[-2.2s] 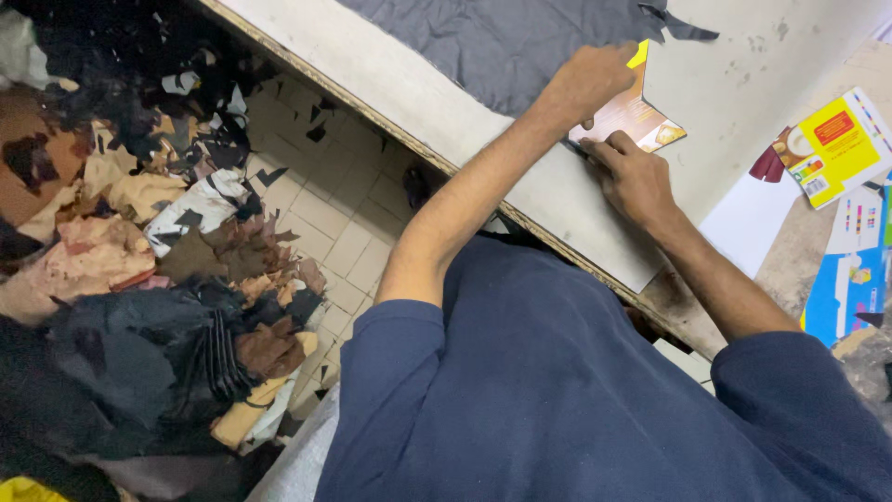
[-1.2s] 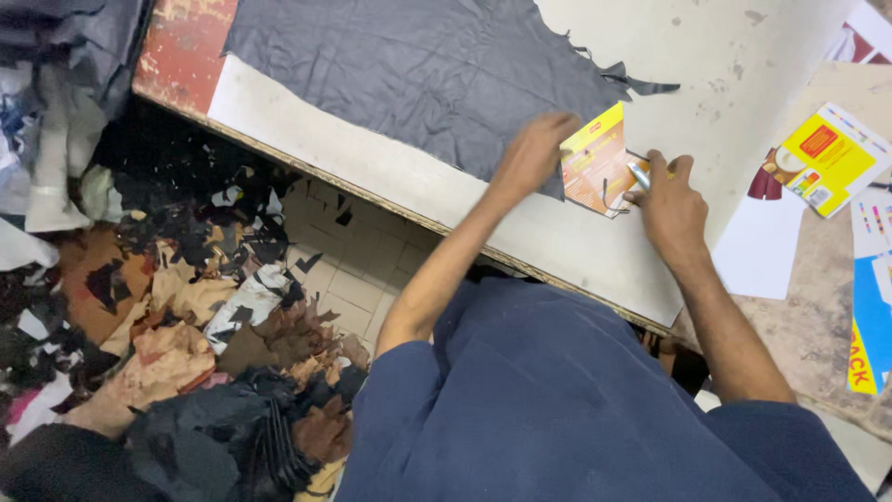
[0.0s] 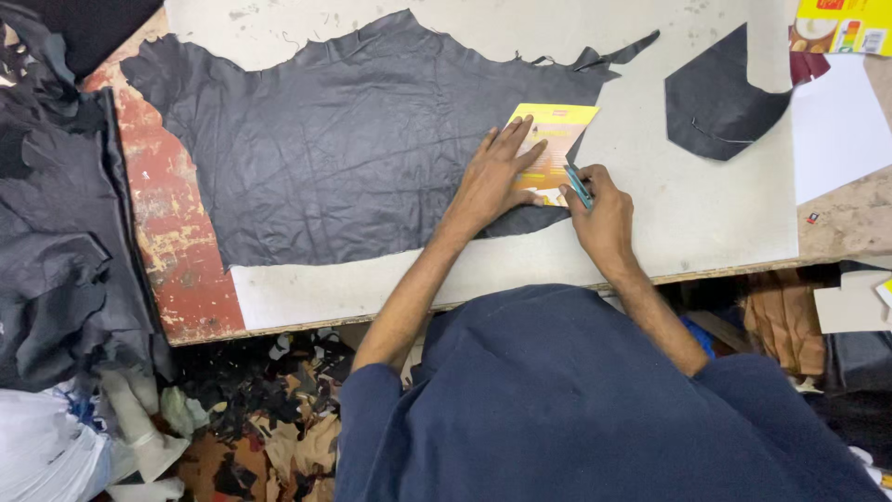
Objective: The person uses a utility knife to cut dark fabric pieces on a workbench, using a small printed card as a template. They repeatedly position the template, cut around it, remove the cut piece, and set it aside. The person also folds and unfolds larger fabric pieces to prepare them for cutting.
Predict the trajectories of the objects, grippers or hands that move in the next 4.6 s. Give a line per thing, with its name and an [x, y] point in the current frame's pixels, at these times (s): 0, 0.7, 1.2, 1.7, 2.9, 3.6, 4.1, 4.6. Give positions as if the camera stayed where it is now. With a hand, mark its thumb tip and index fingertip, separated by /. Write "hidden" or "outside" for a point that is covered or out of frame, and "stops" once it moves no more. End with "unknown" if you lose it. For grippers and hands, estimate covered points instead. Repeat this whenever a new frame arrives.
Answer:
teal utility knife: [577, 187] [589, 216] [592, 211] [607, 115] [626, 129] [588, 160] [588, 178] [610, 194]
left hand: [538, 202]/[546, 135] [544, 220]/[541, 152] [547, 197]/[545, 144] [566, 173]/[568, 134] [546, 182]/[572, 117] [561, 191]/[599, 115] [559, 176]/[601, 106] [546, 177]/[589, 92]
right hand: [564, 189]/[577, 182] [587, 219]/[586, 193] [588, 217]/[586, 192] [622, 125]/[601, 108] [627, 148]/[631, 126] [584, 168]/[594, 153] [592, 189]/[589, 171] [631, 217]/[623, 207]

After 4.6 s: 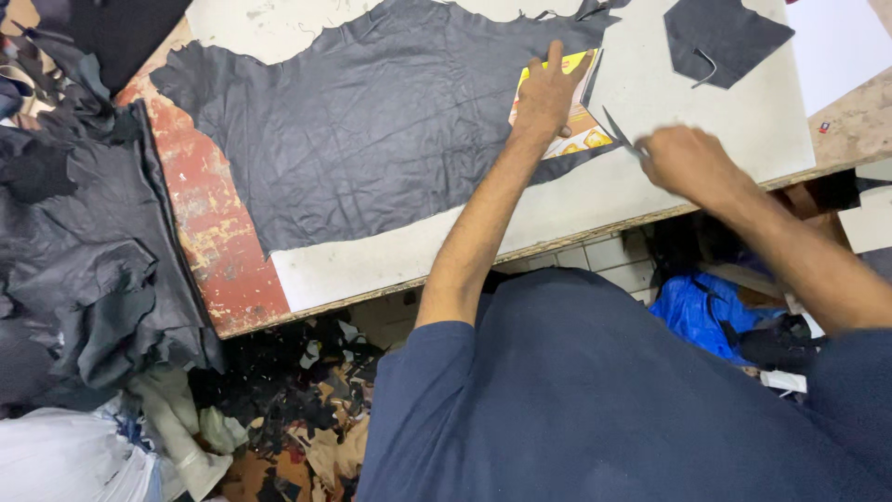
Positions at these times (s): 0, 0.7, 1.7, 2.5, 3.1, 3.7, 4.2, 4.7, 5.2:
teal utility knife: [624, 139] [554, 134] [545, 152] [579, 152] [586, 156] [593, 160] [594, 112] [648, 185] [710, 96]
left hand: [559, 134]/[593, 43] [571, 71]/[583, 63] [595, 77]/[597, 74] [572, 81]/[570, 57] [534, 129]/[569, 73] [536, 127]/[574, 62] [551, 142]/[571, 67] [568, 144]/[565, 48] [541, 86]/[542, 56]
right hand: [648, 158]/[639, 150] [553, 139]/[555, 115] [538, 158]/[536, 140] [587, 149]/[568, 143] [618, 145]/[590, 142] [622, 178]/[606, 162] [590, 118]/[586, 104] [654, 191]/[644, 178] [614, 111]/[613, 98]

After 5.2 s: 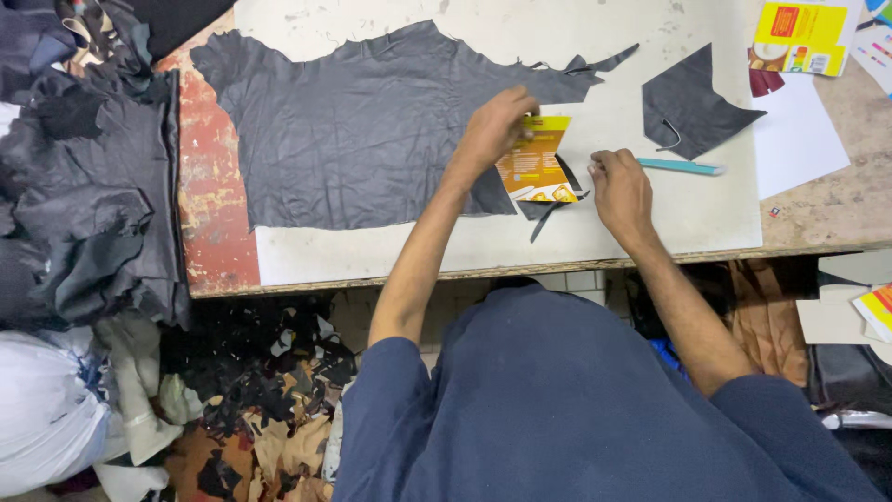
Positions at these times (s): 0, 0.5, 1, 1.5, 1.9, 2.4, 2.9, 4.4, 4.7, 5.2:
orange and yellow chevron-shaped card template: [534, 159] [456, 89] [466, 206] [459, 158] [533, 181] [601, 200] [845, 207] outside outside outside
dark chevron-shaped fabric piece: [694, 107] [694, 107] [694, 107] [679, 105] [694, 120] [754, 77] outside hidden hidden hidden
left hand: [529, 132]/[532, 106] [441, 116]/[440, 106] [441, 220]/[441, 215] [437, 188]/[438, 181] [500, 204]/[504, 203] [544, 220]/[548, 218] [711, 228]/[709, 223] [782, 191]/[778, 188] [828, 184]/[821, 178] outside
right hand: [590, 166]/[592, 155] [547, 130]/[553, 115] [464, 135]/[462, 94] [708, 124]/[743, 101] [714, 143]/[744, 125] [785, 82]/[807, 58] outside outside outside outside

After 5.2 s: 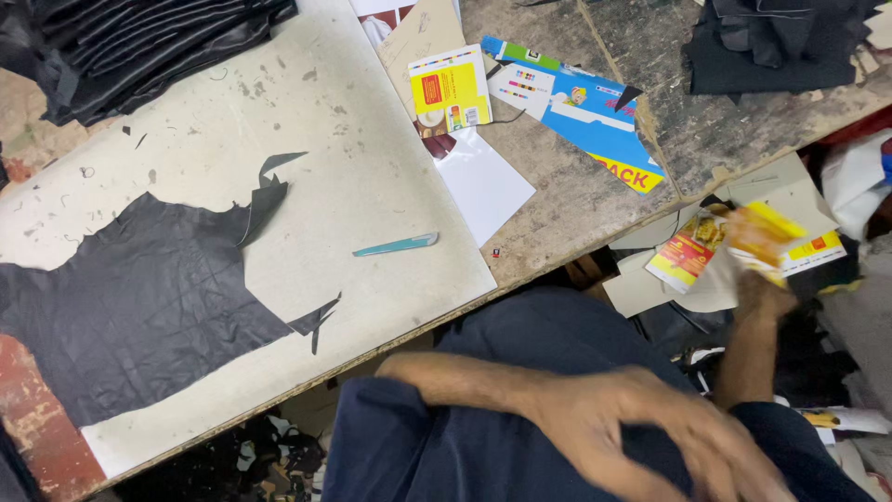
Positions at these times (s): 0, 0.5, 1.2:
orange and yellow chevron-shaped card template: [762, 237] [680, 264] hidden
yellow and white card with red label: [449, 91] [449, 91] [348, 170]
left hand: [672, 497]/[712, 480] [738, 480]/[772, 460] outside
right hand: [793, 257]/[821, 266] [531, 138]/[541, 89] [387, 196]/[387, 170]

